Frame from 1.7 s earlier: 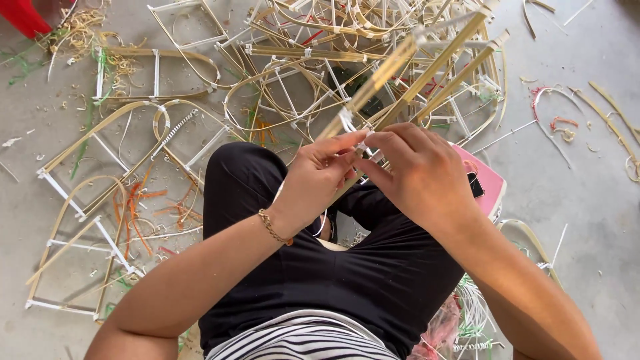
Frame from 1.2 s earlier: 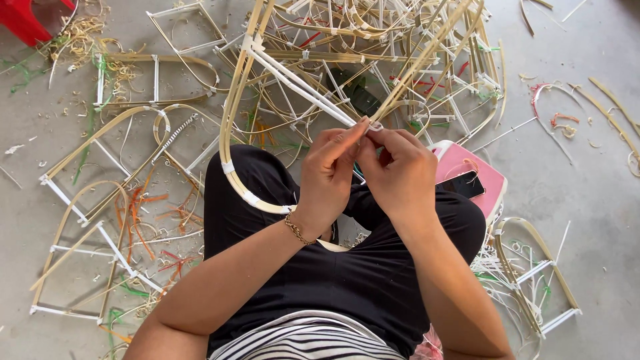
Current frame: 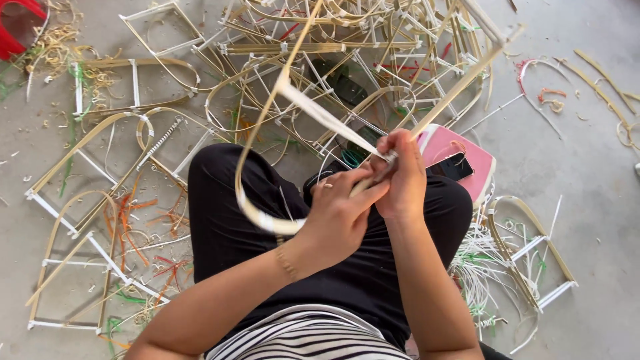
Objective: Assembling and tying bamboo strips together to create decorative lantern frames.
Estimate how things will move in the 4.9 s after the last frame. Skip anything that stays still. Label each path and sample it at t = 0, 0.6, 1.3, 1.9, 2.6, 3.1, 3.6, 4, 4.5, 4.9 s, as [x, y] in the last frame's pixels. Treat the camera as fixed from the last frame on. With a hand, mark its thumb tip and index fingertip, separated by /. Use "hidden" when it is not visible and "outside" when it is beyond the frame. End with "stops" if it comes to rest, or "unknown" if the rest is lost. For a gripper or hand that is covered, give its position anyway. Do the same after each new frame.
U-shaped bamboo frame with white crossbars: [335, 122] [342, 161] [354, 163] [329, 162] [304, 214] [283, 216] [304, 96] [268, 74] [292, 75] [306, 78]
green-handled scissors: [351, 156] [351, 156] [351, 156] [351, 156] [351, 156] [351, 156] [351, 156] [351, 156] [334, 127] [326, 72]
left hand: [363, 210]/[387, 183] [289, 163]/[276, 134] [304, 172]/[297, 151] [277, 166]/[281, 161] [282, 194]/[286, 167] [289, 296]/[291, 264] [276, 81]/[285, 84] [271, 84]/[278, 88] [292, 96]/[301, 96] [303, 108]/[313, 105]
right hand: [410, 137]/[393, 141] [423, 158]/[395, 156] [352, 163]/[356, 156] [450, 161]/[428, 142] [394, 307]/[397, 310] [380, 302]/[382, 304] [481, 154]/[475, 153] [353, 145]/[352, 145] [350, 166]/[354, 157] [360, 148]/[360, 138]

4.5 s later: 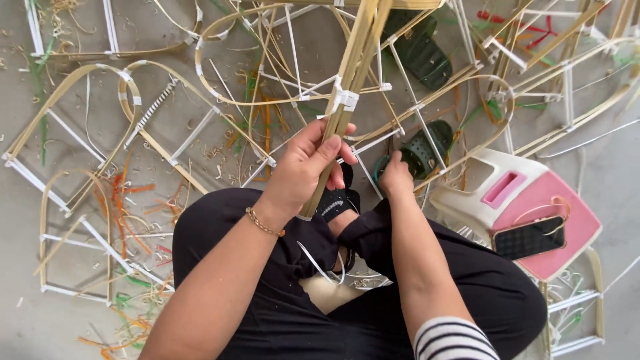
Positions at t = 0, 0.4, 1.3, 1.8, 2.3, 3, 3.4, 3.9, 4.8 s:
U-shaped bamboo frame with white crossbars: [345, 95] [368, 121] [443, 257] [396, 212] [376, 234] [379, 262] [368, 284] [312, 190] outside
green-handled scissors: [386, 163] [436, 231] outside [444, 341] outside outside outside outside outside
left hand: [336, 136]/[351, 131] [351, 173]/[368, 166] [367, 269]/[385, 283] [318, 211]/[314, 176] [375, 285]/[390, 263] [348, 283]/[387, 270] [343, 274]/[380, 262] [338, 274]/[370, 257] [311, 264]/[320, 227]
right hand: [387, 168]/[394, 156] [419, 237]/[420, 203] outside/[445, 325] [403, 308]/[418, 285] [384, 324]/[389, 284] outside/[381, 357] [449, 357]/[382, 349] outside/[496, 289] outside/[481, 294]

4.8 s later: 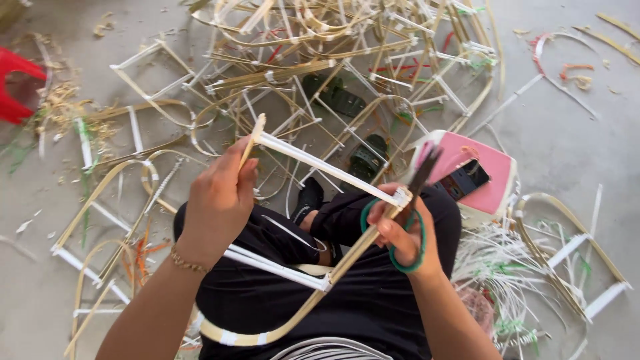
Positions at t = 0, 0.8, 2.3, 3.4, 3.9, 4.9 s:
U-shaped bamboo frame with white crossbars: [290, 255] [179, 268] [238, 318] [300, 341] [306, 339] [279, 333]
green-handled scissors: [408, 205] [460, 232] [413, 256] stops
red-handled pruning shears: hidden [432, 298] [480, 313] [392, 294] [392, 289] [386, 211]
left hand: [252, 159]/[249, 130] [215, 173]/[220, 194] [302, 236]/[317, 215] [348, 259]/[361, 257] [349, 259]/[362, 258] [347, 258]/[354, 221]
right hand: [385, 222]/[382, 188] [437, 226]/[446, 201] [478, 345]/[484, 330] [394, 340]/[388, 272] [397, 331]/[390, 269] [351, 254]/[351, 221]

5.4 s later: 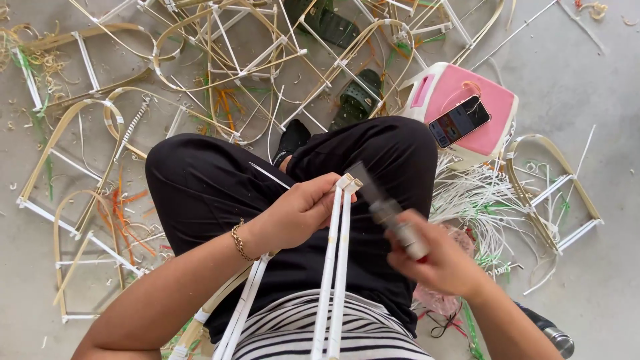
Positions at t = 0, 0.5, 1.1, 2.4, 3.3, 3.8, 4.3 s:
U-shaped bamboo frame with white crossbars: [280, 290] [279, 293] [286, 294] [285, 234] [295, 108] [244, 111] [328, 135]
red-handled pruning shears: [393, 220] [395, 209] [380, 224] [427, 273] [430, 275] [431, 276] hidden
dark gray cloth: [420, 233] [420, 233] [420, 233] [420, 233] [432, 199] [435, 188] [456, 204]
left hand: [342, 195]/[353, 204] [331, 197]/[351, 185] [335, 200]/[346, 196] [193, 194]/[192, 171] [267, 199]/[277, 179] [277, 191]/[289, 176] [295, 191]/[307, 182]
right hand: [392, 261]/[392, 238] [391, 262]/[383, 210] [377, 261]/[374, 204] [417, 272]/[438, 268] [485, 225]/[476, 229] [428, 212]/[428, 209] [451, 212]/[445, 212]

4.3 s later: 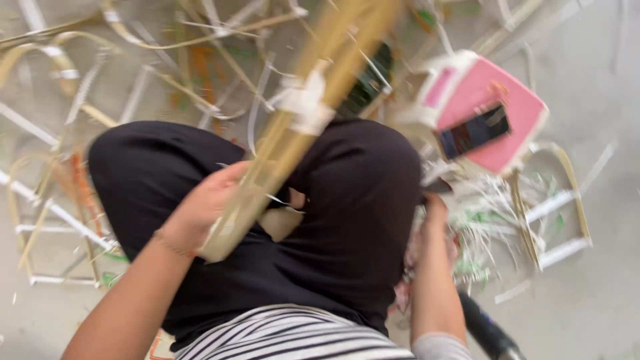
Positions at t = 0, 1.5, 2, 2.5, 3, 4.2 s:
U-shaped bamboo frame with white crossbars: [300, 108] [233, 210] [254, 240] [177, 181] [222, 213] [272, 173]
dark gray cloth: [436, 187] [267, 160] [275, 109] [279, 141] [283, 149] [261, 125]
left hand: [250, 186]/[268, 171] [221, 221]/[237, 202] [235, 201]/[244, 216] [80, 172]/[84, 155] [217, 199]/[244, 186] [229, 199]/[248, 193]
right hand: [429, 193]/[423, 191] [239, 176]/[236, 167] [270, 122]/[273, 88] [295, 109]/[267, 121] [268, 141]/[266, 146] [264, 137]/[267, 128]

